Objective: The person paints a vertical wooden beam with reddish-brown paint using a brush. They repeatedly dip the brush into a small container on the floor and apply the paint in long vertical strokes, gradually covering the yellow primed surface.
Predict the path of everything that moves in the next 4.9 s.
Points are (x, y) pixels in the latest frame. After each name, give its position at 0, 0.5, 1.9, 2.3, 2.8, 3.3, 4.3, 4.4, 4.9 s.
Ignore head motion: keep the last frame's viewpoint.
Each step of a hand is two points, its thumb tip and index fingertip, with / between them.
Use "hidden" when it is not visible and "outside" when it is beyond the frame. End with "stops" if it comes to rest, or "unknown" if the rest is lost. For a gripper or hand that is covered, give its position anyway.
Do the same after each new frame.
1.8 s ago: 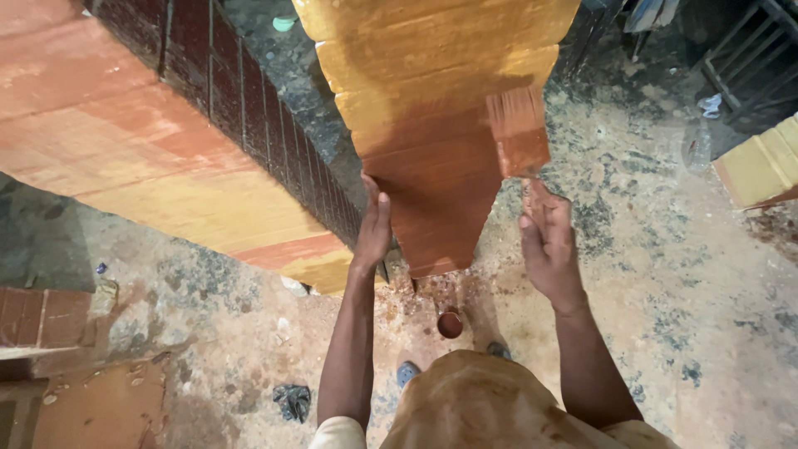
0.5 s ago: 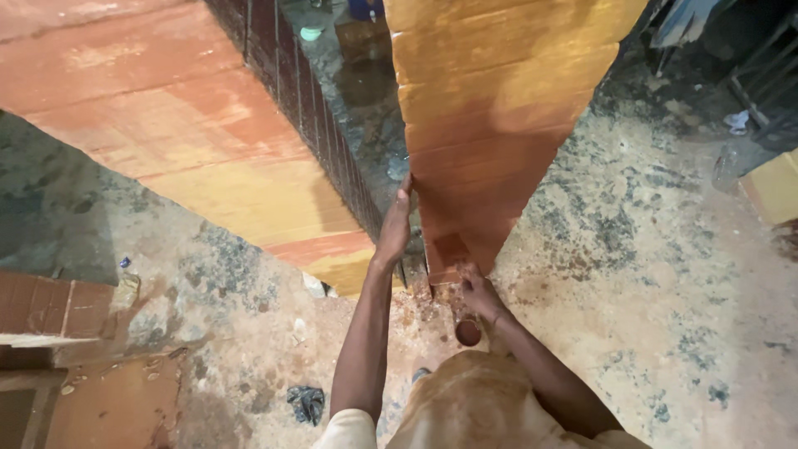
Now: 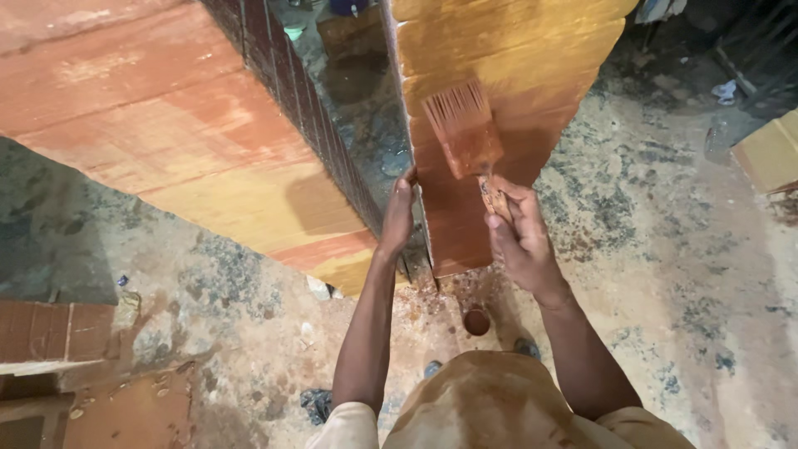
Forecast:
wide paintbrush with wooden handle: (473, 150) (459, 258) (493, 146) (458, 237) (483, 155) (464, 246) (477, 233) (483, 239) (492, 139)
right hand: (493, 220)/(493, 190) (465, 279)/(465, 259) (524, 209)/(519, 175) (466, 263)/(461, 252) (516, 218)/(512, 187) (473, 268)/(470, 252) (486, 266)/(480, 247) (489, 264)/(482, 246) (520, 211)/(515, 176)

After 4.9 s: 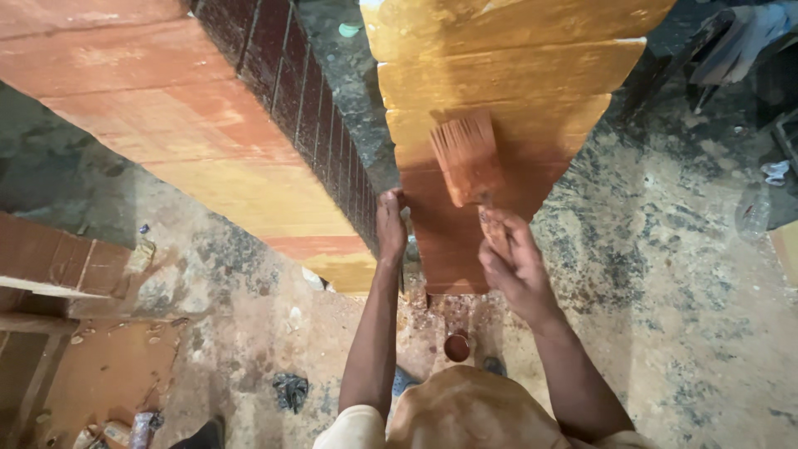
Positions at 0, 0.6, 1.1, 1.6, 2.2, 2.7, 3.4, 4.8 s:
wide paintbrush with wooden handle: (474, 181) (459, 256) (443, 241) (448, 249) (444, 246) (481, 205) (545, 208) (566, 213)
left hand: (387, 195)/(401, 190) (395, 194)/(401, 194) (521, 324)/(537, 265) (494, 347)/(545, 288) (438, 309)/(465, 242) (413, 228)/(385, 170) (426, 226)/(402, 197) (408, 208)/(403, 191)
right hand: (485, 258)/(489, 222) (463, 291)/(463, 268) (478, 295)/(467, 266) (474, 294)/(467, 266) (467, 293)/(462, 266) (493, 277)/(498, 246) (555, 267)/(555, 240) (573, 262)/(564, 244)

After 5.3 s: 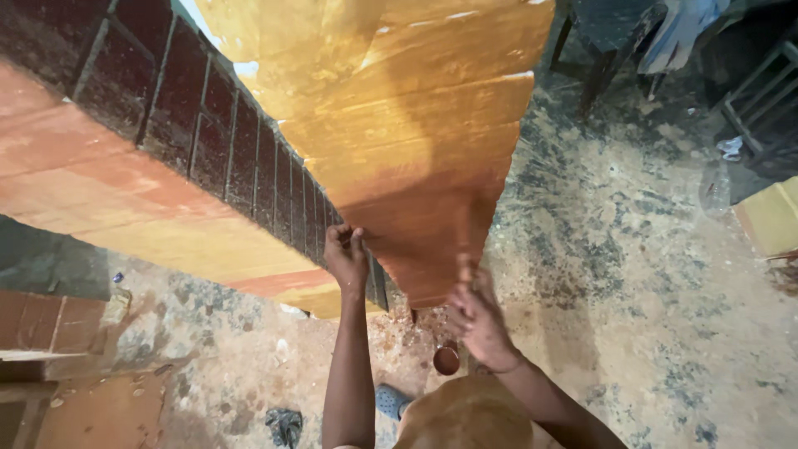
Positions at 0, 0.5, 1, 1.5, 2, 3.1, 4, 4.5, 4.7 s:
wide paintbrush with wooden handle: (465, 239) (533, 207) (493, 206) (426, 216) (470, 220) (420, 228) (487, 216) (421, 213) (534, 212)
right hand: (465, 288)/(461, 266) (551, 255)/(543, 241) (471, 265)/(478, 240) (461, 268)/(439, 236) (452, 285)/(458, 246) (437, 279)/(427, 261) (475, 279)/(481, 251) (456, 263)/(436, 238) (551, 268)/(538, 245)

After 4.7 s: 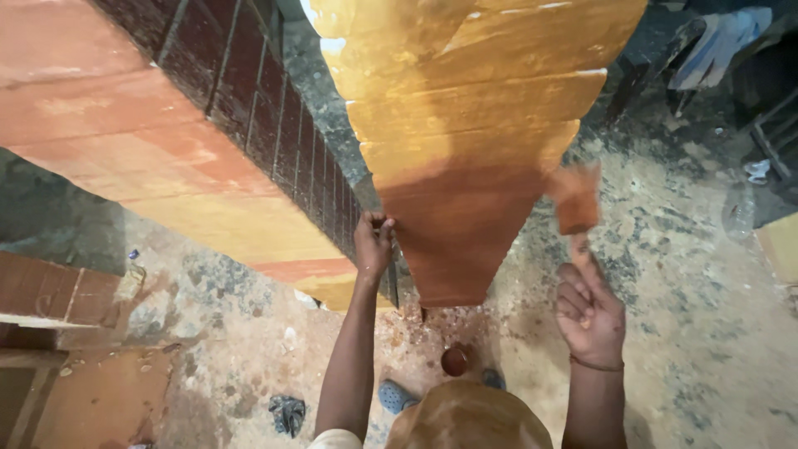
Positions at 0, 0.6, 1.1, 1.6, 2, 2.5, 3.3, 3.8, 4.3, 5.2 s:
wide paintbrush with wooden handle: (577, 213) (401, 248) (629, 227) (599, 215) (564, 204) (499, 213) (580, 213) (399, 222) (630, 215) (623, 218)
left hand: (392, 220)/(385, 222) (389, 220)/(385, 220) (387, 221)/(382, 222) (384, 219)/(381, 219) (385, 221)/(380, 222) (383, 220)/(379, 221) (396, 232)/(384, 219) (399, 239)/(389, 225) (393, 224)/(385, 216) (388, 220)/(383, 219)
right hand: (592, 271)/(580, 246) (437, 294)/(424, 275) (626, 275)/(622, 260) (603, 277)/(600, 257) (567, 258)/(566, 237) (504, 266)/(501, 249) (560, 263)/(572, 242) (423, 273)/(421, 247) (589, 260)/(615, 247) (609, 273)/(619, 255)

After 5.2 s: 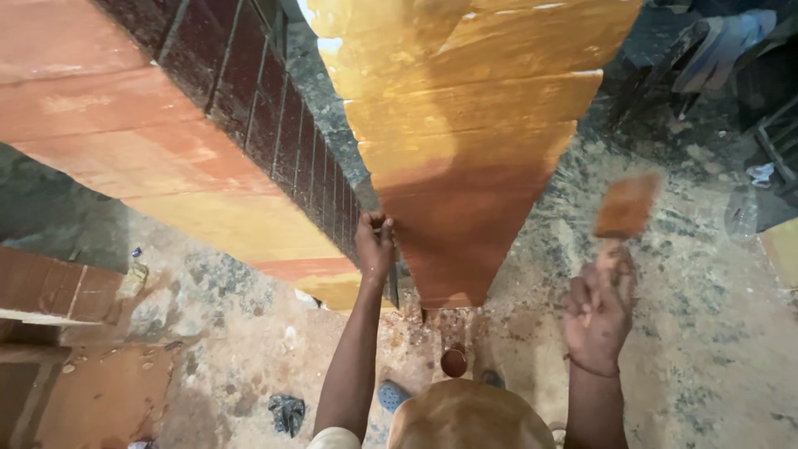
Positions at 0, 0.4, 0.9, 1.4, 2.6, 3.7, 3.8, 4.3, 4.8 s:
wide paintbrush with wooden handle: (621, 220) (470, 227) (551, 219) (418, 238) (395, 224) (415, 261) (417, 257) (469, 213) (400, 230)
left hand: (388, 220)/(383, 218) (387, 221)/(381, 219) (388, 221)/(383, 220) (391, 222)/(384, 219) (388, 223)/(384, 218) (451, 293)/(457, 282) (451, 294)/(448, 276) (468, 258)/(459, 228) (425, 267)/(430, 254)
right hand: (607, 274)/(617, 256) (466, 280)/(471, 250) (554, 282)/(559, 250) (427, 285)/(429, 259) (424, 282)/(417, 251) (491, 318)/(493, 270) (515, 279)/(521, 234) (501, 248)/(507, 210) (496, 254)/(502, 210)

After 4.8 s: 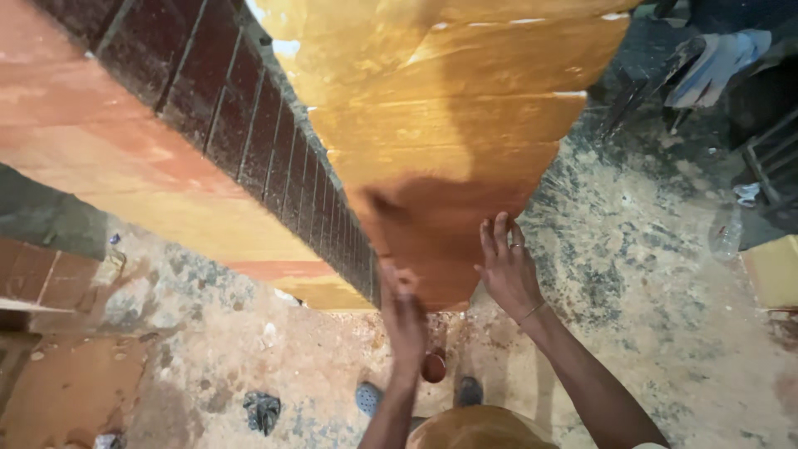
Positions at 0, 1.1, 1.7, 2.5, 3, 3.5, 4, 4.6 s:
wide paintbrush with wooden handle: (378, 237) (411, 233) (359, 247) (321, 262) (449, 253) (378, 257) (367, 265) (468, 273)
left hand: (401, 279)/(409, 264) (422, 289)/(411, 259) (393, 299)/(369, 271) (355, 296)/(341, 277) (444, 304)/(441, 277) (393, 292)/(387, 279) (380, 301)/(377, 282) (455, 305)/(457, 287)

